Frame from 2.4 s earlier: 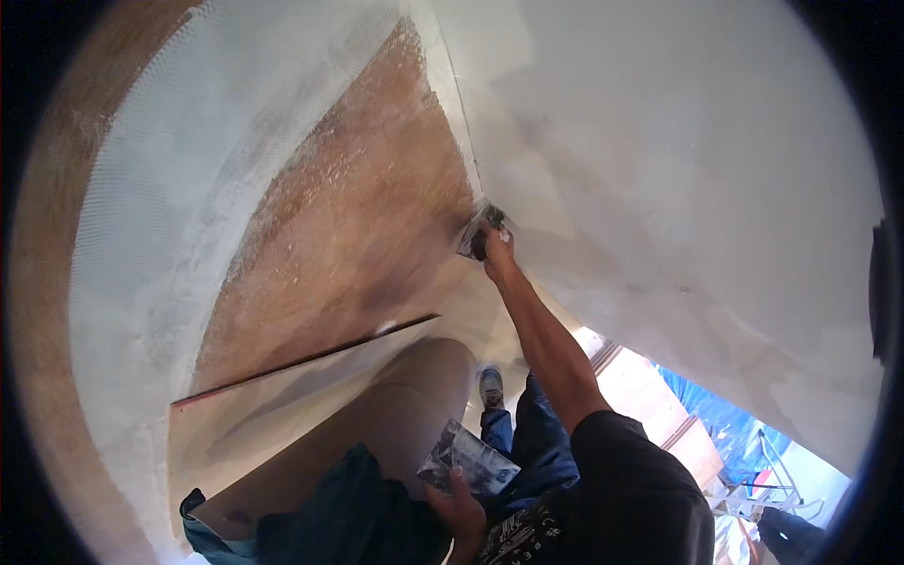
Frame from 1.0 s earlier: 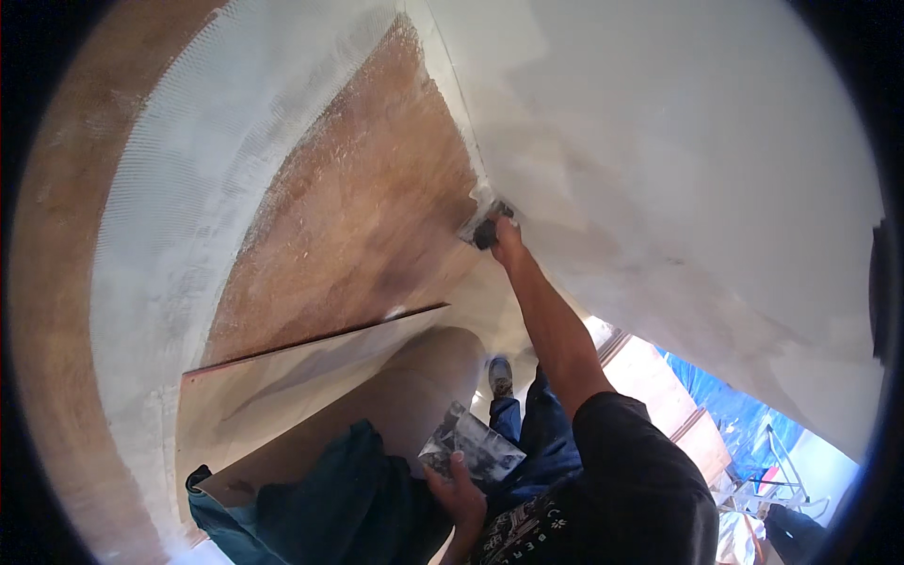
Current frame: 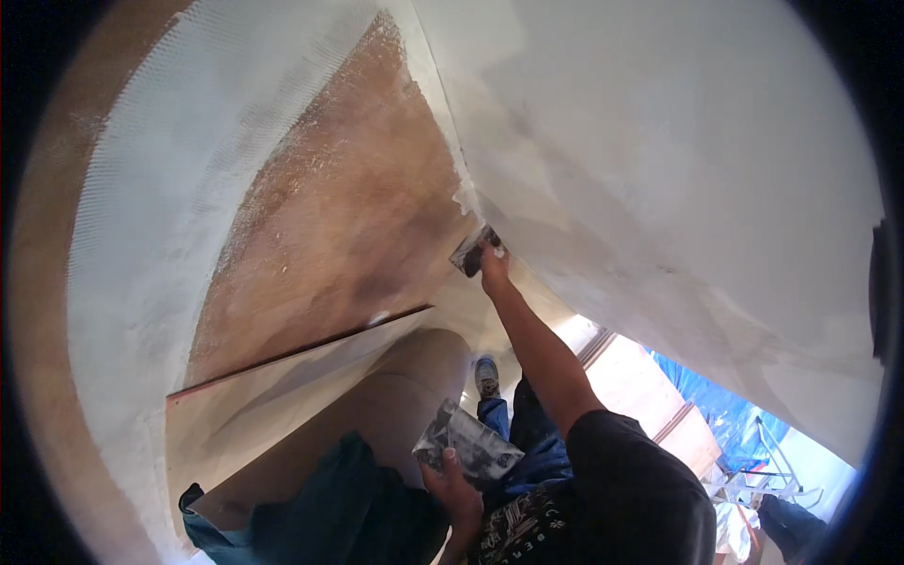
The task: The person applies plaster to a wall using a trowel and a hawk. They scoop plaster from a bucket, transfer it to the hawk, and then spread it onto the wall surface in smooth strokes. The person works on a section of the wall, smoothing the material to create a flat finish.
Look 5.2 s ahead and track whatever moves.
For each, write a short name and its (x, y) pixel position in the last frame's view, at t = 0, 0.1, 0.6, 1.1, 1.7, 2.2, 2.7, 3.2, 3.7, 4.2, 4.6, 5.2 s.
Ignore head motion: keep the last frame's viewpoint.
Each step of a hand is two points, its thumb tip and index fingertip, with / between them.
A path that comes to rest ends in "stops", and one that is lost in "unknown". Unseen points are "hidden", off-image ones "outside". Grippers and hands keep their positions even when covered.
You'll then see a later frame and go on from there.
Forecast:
dark metal plaster scraper (trowel): (475, 250) (465, 246) (466, 226) (473, 224) (472, 221) (482, 230) (471, 218) (472, 226) (475, 220) (477, 226) (478, 217) (481, 359)
plaster-stained metal plate (hawk): (466, 445) (468, 448) (466, 452) (463, 452) (463, 448) (465, 444) (472, 447) (468, 448) (466, 445) (468, 445) (448, 437) (424, 370)
left hand: (447, 452)/(425, 441) (447, 458)/(424, 447) (445, 458)/(427, 448) (441, 458)/(425, 446) (441, 456)/(425, 446) (441, 453)/(419, 447) (452, 454)/(427, 443) (446, 457)/(424, 449) (442, 453)/(422, 441) (442, 457)/(432, 450) (475, 445)/(469, 432) (399, 377)/(388, 351)
right hand: (481, 239)/(484, 236) (470, 233)/(477, 230) (468, 211)/(475, 209) (481, 210)/(480, 206) (479, 209)/(480, 206) (489, 217)/(489, 211) (475, 206)/(476, 201) (477, 211)/(476, 207) (480, 204)/(477, 198) (482, 211)/(479, 210) (489, 198)/(482, 201) (520, 371)/(472, 362)

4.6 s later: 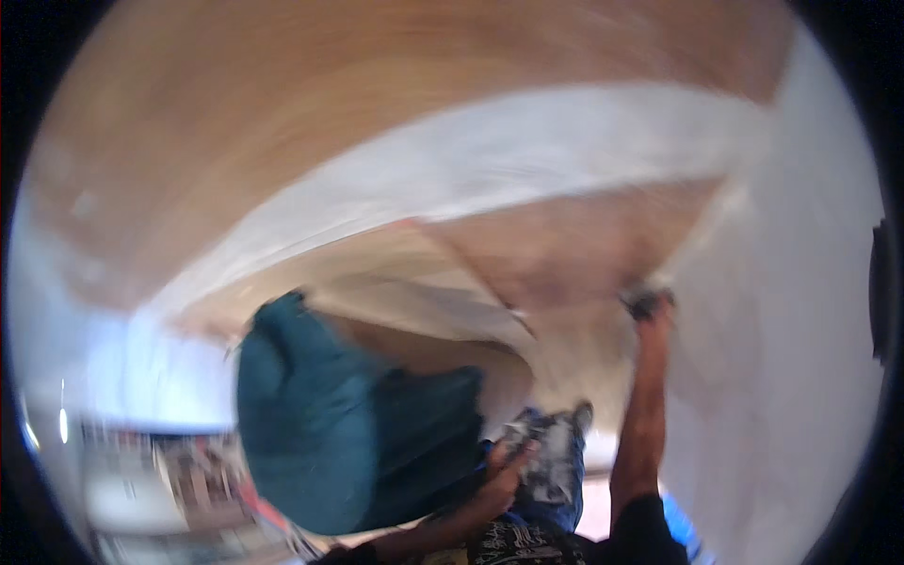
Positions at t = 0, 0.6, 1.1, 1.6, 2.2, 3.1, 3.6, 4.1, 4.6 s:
dark metal plaster scraper (trowel): (641, 301) (637, 389) (679, 390) (624, 337) (628, 300) (624, 323) (624, 302) (641, 265) (615, 403)
plaster-stained metal plate (hawk): (517, 436) (591, 369) (603, 380) (535, 409) (542, 431) (548, 433) (541, 436) (558, 420) (561, 403)
left hand: (535, 457)/(532, 444) (576, 360)/(573, 337) (598, 382)/(588, 347) (518, 408)/(513, 390) (533, 428)/(509, 411) (536, 428)/(515, 408) (531, 427)/(503, 413) (531, 410)/(530, 394) (550, 391)/(559, 383)
right hand: (659, 294)/(651, 292) (645, 417)/(636, 385) (658, 441)/(641, 410) (636, 337)/(640, 331) (639, 293)/(643, 290) (634, 320)/(636, 319) (634, 298)/(639, 297) (645, 261)/(649, 261) (607, 429)/(617, 408)

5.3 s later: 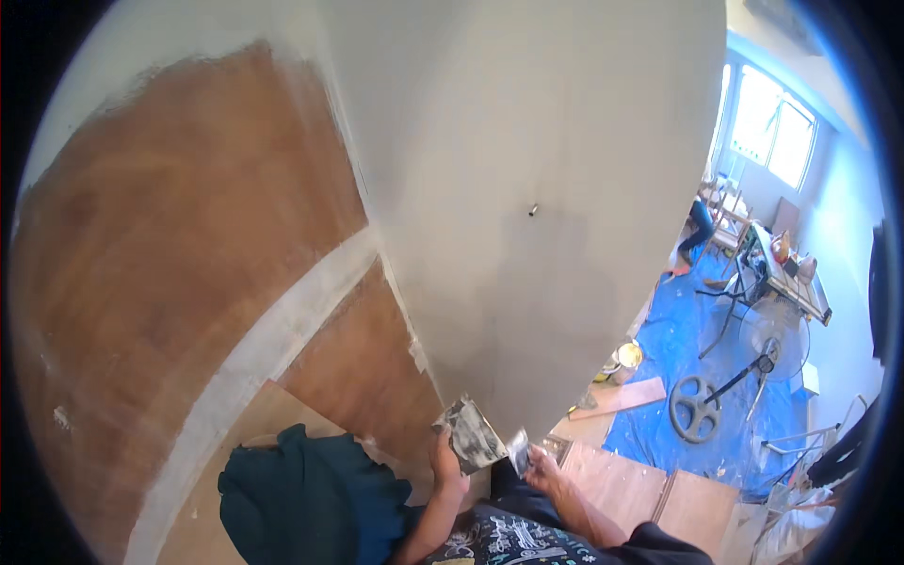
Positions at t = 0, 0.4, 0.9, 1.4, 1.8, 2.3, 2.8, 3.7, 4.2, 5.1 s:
dark metal plaster scraper (trowel): (518, 452) (547, 483) (540, 534) outside (623, 490) (539, 531) outside outside outside outside
plaster-stained metal plate (hawk): (470, 435) (504, 419) (540, 399) (580, 512) (572, 420) outside outside outside outside outside
left hand: (444, 425)/(453, 419) (476, 403)/(487, 396) (542, 379)/(553, 384) (592, 493)/(594, 501) (559, 390)/(577, 393) outside outside outside outside outside
right hand: (528, 447)/(520, 443) (558, 456)/(546, 458) (581, 499)/(563, 508) outside (646, 425)/(634, 442) (484, 515)/(494, 529) outside outside outside outside

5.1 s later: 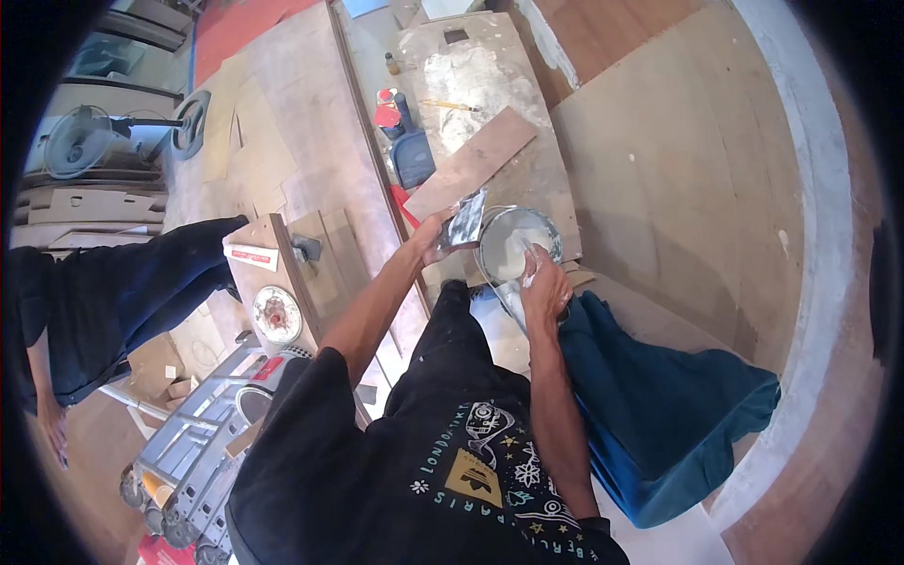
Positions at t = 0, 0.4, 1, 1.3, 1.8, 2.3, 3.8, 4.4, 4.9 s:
dark metal plaster scraper (trowel): (511, 304) (515, 318) (535, 367) (532, 362) (514, 354) outside (576, 562) (573, 556) (562, 563)
plaster-stained metal plate (hawk): (463, 222) (474, 224) (502, 248) (509, 246) (505, 235) (602, 329) (591, 530) (592, 530) (586, 517)
flat wooden scooping stick: (528, 254) (533, 254) (547, 275) (544, 271) (538, 264) hidden hidden hidden hidden
left hand: (455, 207)/(475, 208) (462, 205)/(477, 211) (489, 228)/(493, 226) (500, 227)/(506, 220) (492, 212)/(505, 216) (634, 286)/(672, 284) (611, 533)/(603, 532) (613, 528)/(607, 531) (609, 516)/(605, 514)
right hand: (529, 258)/(534, 253) (520, 262)/(526, 272) (568, 294)/(566, 296) (562, 290)/(561, 301) (541, 289)/(554, 279) outside (551, 564)/(571, 556) (553, 557)/(574, 561) (546, 562)/(563, 558)

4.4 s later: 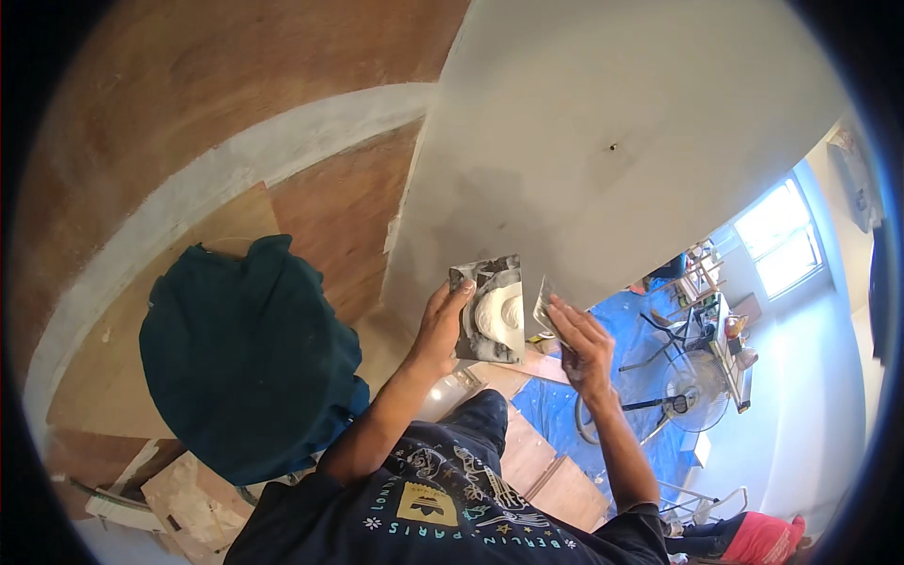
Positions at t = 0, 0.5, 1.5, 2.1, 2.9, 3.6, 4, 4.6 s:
dark metal plaster scraper (trowel): (545, 308) (558, 328) (612, 171) (544, 239) (519, 327) (574, 177) (534, 262) (602, 203)
plaster-stained metal plate (hawk): (487, 309) (475, 325) (435, 339) (431, 340) (477, 311) (444, 330) stops
left hand: (471, 281)/(488, 276) (458, 293)/(466, 290) (414, 318)/(427, 315) (405, 313)/(426, 313) (454, 288)/(468, 285) (418, 312)/(432, 307) (418, 315)/(430, 309) (421, 309)/(442, 305)
right hand: (559, 335)/(550, 308) (564, 353)/(545, 339) (608, 196)/(601, 157) (541, 260)/(536, 228) (528, 326)/(516, 299) (570, 200)/(565, 162) (531, 278)/(520, 256) (601, 227)/(587, 192)

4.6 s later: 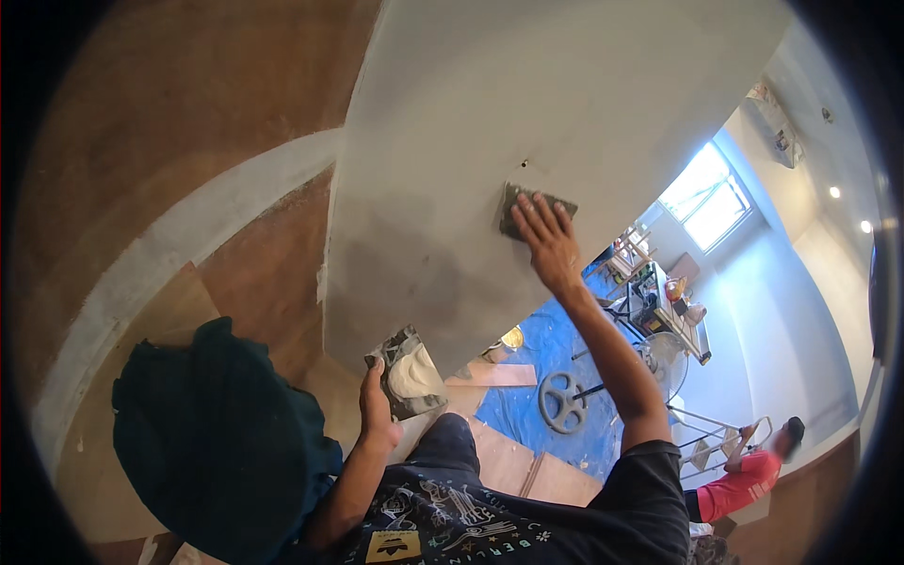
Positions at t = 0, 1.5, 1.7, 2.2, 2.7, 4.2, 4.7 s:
dark metal plaster scraper (trowel): (534, 215) (484, 341) (552, 251) (551, 138) (516, 162) (660, 40) (552, 346)
plaster-stained metal plate (hawk): (407, 373) (428, 368) (435, 379) (404, 398) (406, 401) (410, 393) (409, 393)
left hand: (378, 360)/(396, 350) (405, 379)/(414, 365) (403, 385)/(415, 374) (375, 404)/(389, 396) (376, 405)/(389, 396) (375, 396)/(374, 380) (364, 384)/(386, 368)
right hand: (536, 238)/(517, 207) (482, 364)/(517, 344) (552, 267)/(580, 255) (567, 156)/(567, 143) (540, 150)/(519, 149) (670, 69)/(680, 43) (570, 353)/(574, 313)

